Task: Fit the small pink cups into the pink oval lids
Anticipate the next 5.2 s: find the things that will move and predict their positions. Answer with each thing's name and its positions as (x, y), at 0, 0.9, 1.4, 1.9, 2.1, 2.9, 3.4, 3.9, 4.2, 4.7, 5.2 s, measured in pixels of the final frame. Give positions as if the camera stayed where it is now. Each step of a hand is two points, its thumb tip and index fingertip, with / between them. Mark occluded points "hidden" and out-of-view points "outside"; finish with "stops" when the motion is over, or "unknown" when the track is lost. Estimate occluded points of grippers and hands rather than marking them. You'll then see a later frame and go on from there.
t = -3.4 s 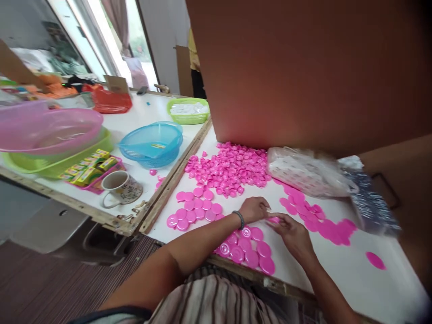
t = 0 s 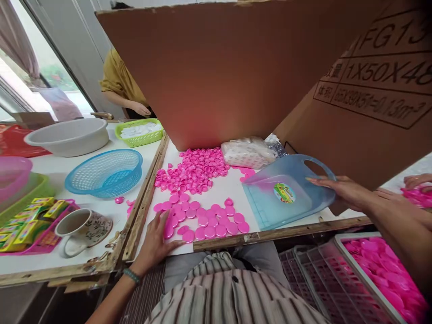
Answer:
translucent blue cutting board: (287, 192) hidden hidden (275, 196) (267, 195) (272, 197) (270, 195) stops
bunch of assembled pink lids: (203, 219) (204, 217) (205, 215) (204, 216) (204, 217) (247, 206) (249, 205) (253, 206) stops
left hand: (182, 239)/(171, 211) (185, 215)/(187, 216) (187, 203)/(188, 204) (181, 218)/(175, 190) (200, 240)/(193, 205) (239, 198)/(230, 181) (249, 221)/(241, 194) (248, 213)/(236, 190) (226, 227)/(218, 191) (214, 194)/(207, 183) (187, 206)/(177, 193)

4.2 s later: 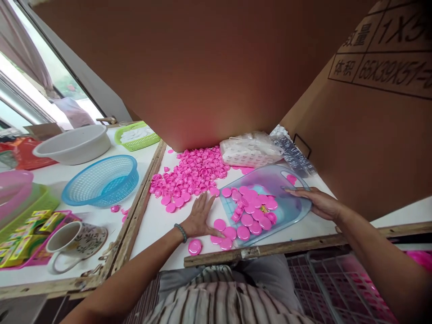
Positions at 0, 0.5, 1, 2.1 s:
left hand: (219, 240)/(212, 198) (205, 204)/(198, 190) (176, 217)/(166, 202) (246, 219)/(234, 192)

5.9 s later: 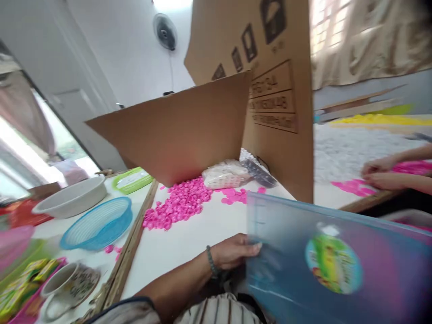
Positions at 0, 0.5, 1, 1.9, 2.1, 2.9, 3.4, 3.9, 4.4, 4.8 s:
pink oval lid: hidden hidden hidden (215, 211) (214, 214) (209, 224) (207, 224) (208, 225) (206, 226) (207, 233)
small pink cup: hidden hidden hidden hidden hidden (214, 212) (205, 221) (206, 222) (203, 222) hidden

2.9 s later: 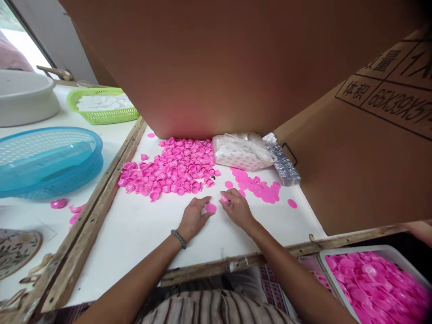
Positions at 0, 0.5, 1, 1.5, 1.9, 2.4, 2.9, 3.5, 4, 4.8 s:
pink oval lid: (211, 209) (209, 208) (209, 209) (208, 213) (209, 223) (204, 223) (204, 226) (200, 242) stops
pink oval lid: hidden hidden hidden hidden hidden hidden hidden (214, 202) (206, 205) (205, 207)
small pink cup: (223, 199) (209, 207) (209, 208) (208, 211) hidden hidden hidden hidden hidden hidden
left hand: (212, 212)/(211, 199) (212, 212)/(208, 195) (211, 212)/(209, 196) (207, 214)/(211, 204) (211, 218)/(208, 219) (205, 218)/(200, 213) (209, 223)/(203, 219) (204, 212)/(202, 205) (208, 210)/(207, 201) (208, 212)/(207, 203)
right hand: (222, 202)/(220, 195) (215, 208)/(211, 213) (215, 210)/(209, 213) (215, 213)/(210, 218) (209, 215)/(206, 216) (205, 225)/(201, 221) (205, 230)/(202, 225) (218, 207)/(212, 206) (217, 183)/(214, 186) (216, 183)/(214, 184)

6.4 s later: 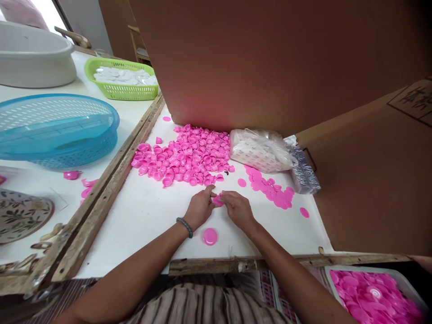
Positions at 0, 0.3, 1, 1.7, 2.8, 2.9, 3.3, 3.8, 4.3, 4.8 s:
pink oval lid: (217, 201) (215, 200) (216, 206) (218, 204) (208, 233) stops
pink oval lid: (242, 183) (242, 183) (242, 183) (242, 183) (242, 183) (242, 183) (228, 200) (226, 199) (224, 204) (222, 205)
small pink cup: hidden hidden hidden hidden (235, 169) (236, 168) (236, 190) (230, 197) (227, 201) hidden
left hand: (217, 204)/(216, 189) (215, 204)/(216, 189) (224, 209)/(216, 201) (223, 204)/(216, 195) (227, 207)/(221, 195) (228, 205)/(223, 192) (229, 203)/(227, 190) (229, 203)/(228, 192) (230, 205)/(220, 197) (229, 203)/(217, 195)
right hand: (226, 200)/(218, 202) (224, 203)/(217, 207) (221, 210)/(219, 210) (217, 208)/(221, 205) (237, 180)/(235, 186) (238, 170)/(237, 173) (237, 188)/(235, 193) (235, 201)/(228, 204) (226, 205)/(222, 201) (222, 205)/(223, 205)

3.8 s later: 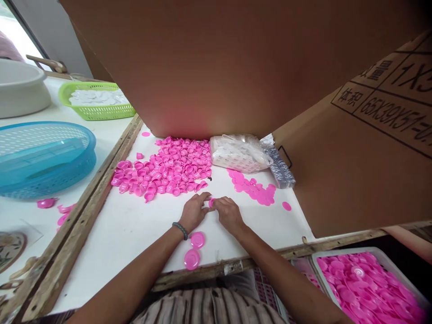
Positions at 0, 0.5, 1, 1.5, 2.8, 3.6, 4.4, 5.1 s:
pink oval lid: (211, 204) (208, 210) (207, 211) (209, 213) (193, 238) stops
pink oval lid: hidden hidden hidden hidden (198, 199) (202, 206) (203, 213) (201, 216)
small pink cup: hidden hidden hidden hidden (198, 182) (205, 200) hidden hidden
left hand: (213, 208)/(211, 197) (212, 210)/(203, 204) (211, 208)/(200, 202) (207, 213)/(204, 204) (203, 199)/(195, 200) (202, 209)/(201, 199) (205, 209)/(199, 206) (204, 210)/(201, 207)
right hand: (218, 205)/(212, 209) (208, 210)/(204, 207) (205, 211)/(207, 211) (201, 217)/(206, 213) (203, 187)/(198, 183) (209, 202)/(206, 206) (204, 208)/(201, 204) (204, 213)/(202, 210)

